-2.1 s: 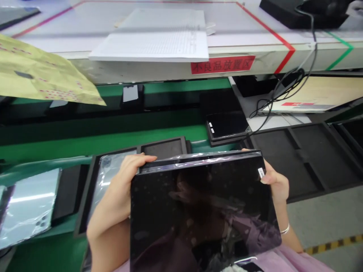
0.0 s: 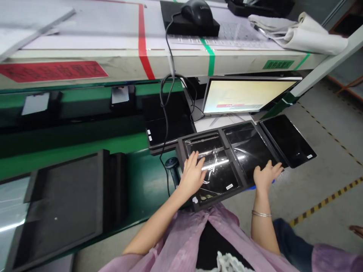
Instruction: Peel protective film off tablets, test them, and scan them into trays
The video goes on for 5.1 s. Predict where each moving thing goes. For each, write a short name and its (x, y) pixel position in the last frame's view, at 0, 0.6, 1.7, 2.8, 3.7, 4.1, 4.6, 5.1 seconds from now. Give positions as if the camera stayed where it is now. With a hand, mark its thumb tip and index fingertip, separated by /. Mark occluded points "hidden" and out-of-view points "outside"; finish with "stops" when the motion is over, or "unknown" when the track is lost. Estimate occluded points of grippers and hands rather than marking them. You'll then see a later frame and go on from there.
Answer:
black handheld barcode scanner: (174, 169) (164, 173) (262, 210) (303, 186) (175, 179) (171, 170) (172, 174) (172, 174)
gray tablet in clear film: (10, 223) (10, 223) (10, 223) (10, 223) (10, 223) (10, 223) outside outside
left hand: (203, 168)/(205, 159) (178, 178)/(176, 183) (226, 225)/(224, 224) (244, 223)/(244, 217) (124, 215)/(132, 197) outside outside outside
right hand: (256, 166)/(266, 159) (253, 159)/(261, 155) (253, 204)/(256, 206) (289, 181)/(294, 176) (167, 178)/(185, 155) (164, 173)/(178, 162) (128, 190)/(137, 175) (28, 213)/(55, 180)

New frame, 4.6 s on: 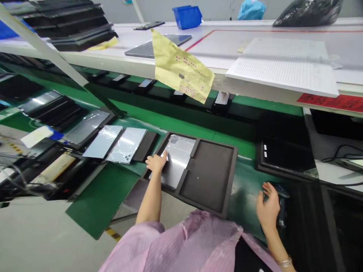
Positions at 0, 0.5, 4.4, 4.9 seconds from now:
gray tablet in clear film: (175, 160) (178, 153) hidden hidden
black two-slot foam tray: (192, 170) (192, 170) outside outside
left hand: (168, 151)/(160, 158) (169, 154)/(167, 149) outside/(335, 221) (308, 228)/(298, 207)
right hand: (261, 193)/(266, 183) (235, 175)/(242, 159) unknown

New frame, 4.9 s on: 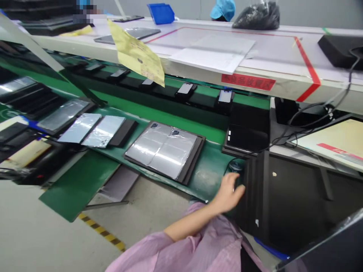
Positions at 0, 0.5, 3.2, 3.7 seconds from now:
gray tablet in clear film: hidden (241, 180) hidden (147, 149)
gray tablet in clear film: (174, 152) (175, 154) hidden (155, 135)
left hand: (238, 187)/(236, 174) (173, 146)/(162, 146) unknown

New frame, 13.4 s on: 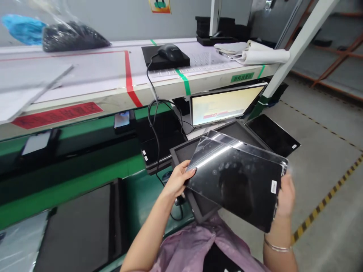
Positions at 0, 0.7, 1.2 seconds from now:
black handheld barcode scanner: (169, 180) (169, 180) (172, 187)
gray tablet in clear film: (244, 147) (246, 148) (237, 150)
gray tablet in clear film: (235, 181) (210, 173) (205, 175)
left hand: (198, 170)/(196, 164) (195, 151)/(195, 149) (178, 190)/(176, 194)
right hand: (281, 173)/(276, 164) (258, 160)/(270, 154) (230, 172)/(229, 162)

